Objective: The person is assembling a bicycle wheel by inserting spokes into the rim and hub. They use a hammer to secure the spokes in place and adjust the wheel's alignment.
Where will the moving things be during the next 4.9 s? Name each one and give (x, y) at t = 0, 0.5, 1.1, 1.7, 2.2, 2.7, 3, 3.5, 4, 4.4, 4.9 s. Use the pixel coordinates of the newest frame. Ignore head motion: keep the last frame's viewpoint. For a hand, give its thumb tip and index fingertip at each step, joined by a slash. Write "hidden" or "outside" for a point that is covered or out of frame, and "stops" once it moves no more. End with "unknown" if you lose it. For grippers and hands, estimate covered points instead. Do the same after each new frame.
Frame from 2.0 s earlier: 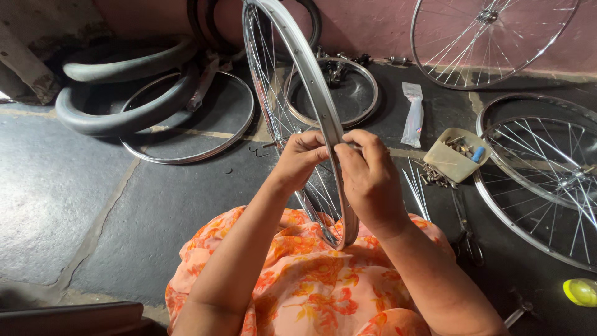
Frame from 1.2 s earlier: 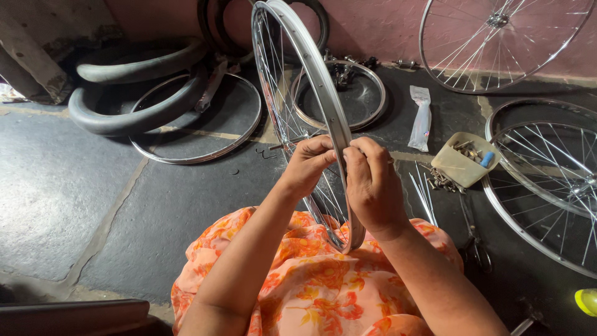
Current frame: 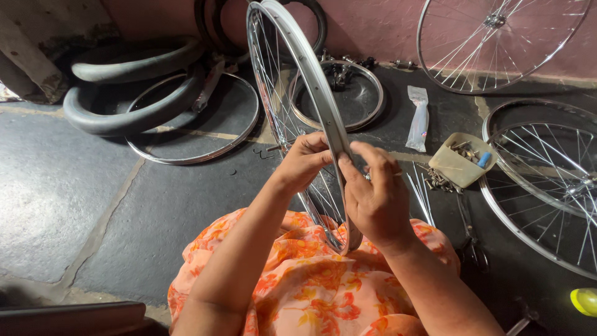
left hand: (334, 156)/(338, 150) (334, 156)/(341, 154) (331, 159)/(337, 156) (331, 153)/(339, 155) (331, 153)/(340, 158) (333, 154)/(342, 158) (330, 155)/(333, 145) (341, 164)/(354, 162) (349, 188)/(348, 175) (350, 192)/(350, 183) (321, 138)/(320, 124)
right hand: (349, 171)/(342, 155) (356, 221)/(373, 194) (341, 238)/(355, 212) (342, 237)/(357, 212) (343, 237)/(358, 213) (342, 238)/(358, 215) (343, 237)/(357, 214) (344, 238)/(359, 213) (348, 234)/(367, 210) (345, 235)/(363, 210) (343, 235)/(362, 210)

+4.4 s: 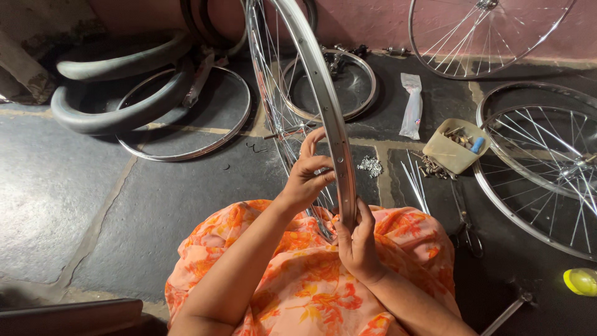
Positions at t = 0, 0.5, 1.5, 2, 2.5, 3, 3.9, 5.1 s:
partly laced silver bicycle wheel: (302, 121) (301, 116) (286, 115) (274, 119) (293, 121) (273, 110) (260, 109) (266, 108)
thin steel spoke: hidden hidden hidden hidden hidden (426, 194) (354, 117) (335, 135)
left hand: (341, 181)/(341, 173) (310, 128)/(309, 114) (301, 135)/(264, 91) (252, 185)/(249, 137) (251, 201)/(249, 161) (229, 191)/(217, 148) (199, 171)/(186, 126) (194, 173)/(183, 125)
right hand: (339, 225)/(356, 200) (337, 225)/(355, 199) (285, 246)/(283, 225) (353, 205)/(352, 198) (426, 220)/(430, 215) (437, 217)/(442, 219) (405, 139)/(384, 134) (363, 140)/(359, 141)

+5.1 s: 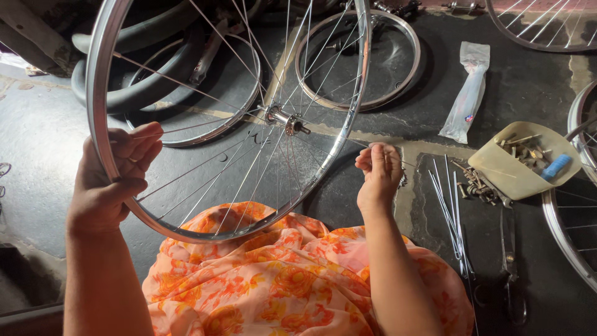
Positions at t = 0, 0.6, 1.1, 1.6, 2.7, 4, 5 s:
partly laced silver bicycle wheel: (241, 108) (244, 108) (254, 110) (269, 117) (247, 113) (237, 112) (250, 121)
thin steel spoke: (343, 137) (325, 140) (330, 135) (316, 138) (234, 64) (203, 114) (219, 132)
left hand: (142, 190)/(123, 136) (144, 192)/(126, 136) (172, 199)/(154, 148) (240, 108)/(246, 111) (207, 12)/(193, 19) (192, 91)/(197, 100) (199, 193)/(206, 142)
right hand: (378, 146)/(374, 146) (359, 157)/(364, 158) (324, 138)/(327, 133) (319, 134)/(320, 130) (302, 128)/(300, 124) (299, 123)/(303, 109) (294, 129)/(285, 122)

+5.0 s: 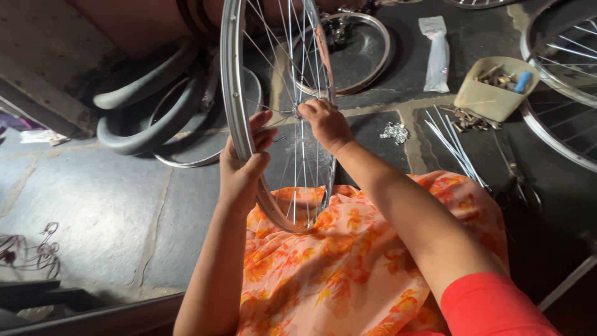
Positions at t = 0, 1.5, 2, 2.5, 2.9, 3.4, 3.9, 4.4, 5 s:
partly laced silver bicycle wheel: (280, 106) (277, 94) (299, 102) (300, 103) (285, 109) (299, 103) (310, 102) (302, 104) (302, 105)
thin steel spoke: (269, 108) (261, 95) hidden hidden hidden hidden hidden hidden hidden
left hand: (263, 159)/(259, 119) (252, 156)/(259, 113) (324, 154)/(321, 135) (342, 163)/(335, 155) (354, 161)/(359, 154) (355, 136)/(355, 136) (353, 153)/(354, 155) (345, 149)/(353, 149) (351, 147)/(360, 145)
right hand: (310, 112)/(301, 108) (387, 131)/(386, 132) (330, 222)/(329, 217) (352, 224)/(349, 218) (359, 222)/(359, 216) (363, 210)/(361, 206) (364, 226)/(361, 223) (367, 214)/(369, 210) (357, 150)/(355, 147)

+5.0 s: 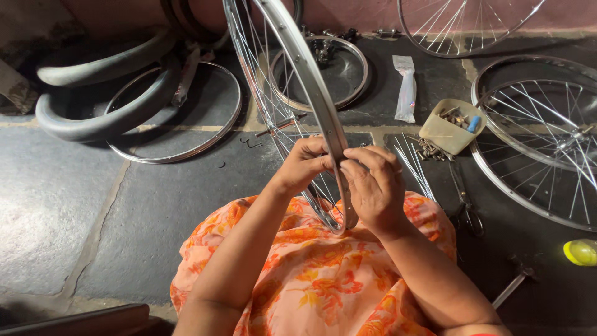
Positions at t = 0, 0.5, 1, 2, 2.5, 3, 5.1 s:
left hand: (334, 161)/(342, 160) (337, 162)/(343, 161) (330, 168)/(338, 160) (322, 164)/(330, 165) (323, 163)/(330, 164) (328, 164)/(331, 161) unknown
right hand: (343, 164)/(344, 161) (347, 168)/(346, 163) (347, 177)/(343, 167) (343, 209)/(351, 182) (325, 215)/(349, 182) (326, 209)/(342, 182) (310, 215)/(301, 202)

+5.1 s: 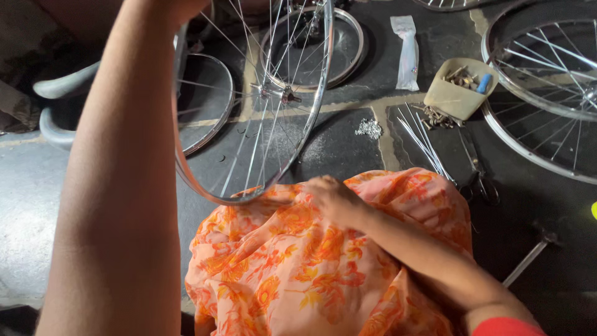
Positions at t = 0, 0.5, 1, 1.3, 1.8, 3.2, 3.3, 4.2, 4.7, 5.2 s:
partly laced silver bicycle wheel: hidden (267, 81) (268, 79) (269, 80) (275, 80) (290, 71) (292, 73) (274, 84) (262, 64) (263, 64)
right hand: (315, 200)/(305, 188) (284, 146)/(280, 121) (278, 99)/(268, 83) (278, 77)/(261, 38) (283, 65)/(292, 72) (286, 52)/(282, 47) (286, 61)/(282, 57) (367, 104)/(367, 96) (357, 135)/(357, 134) (367, 137)/(363, 137)

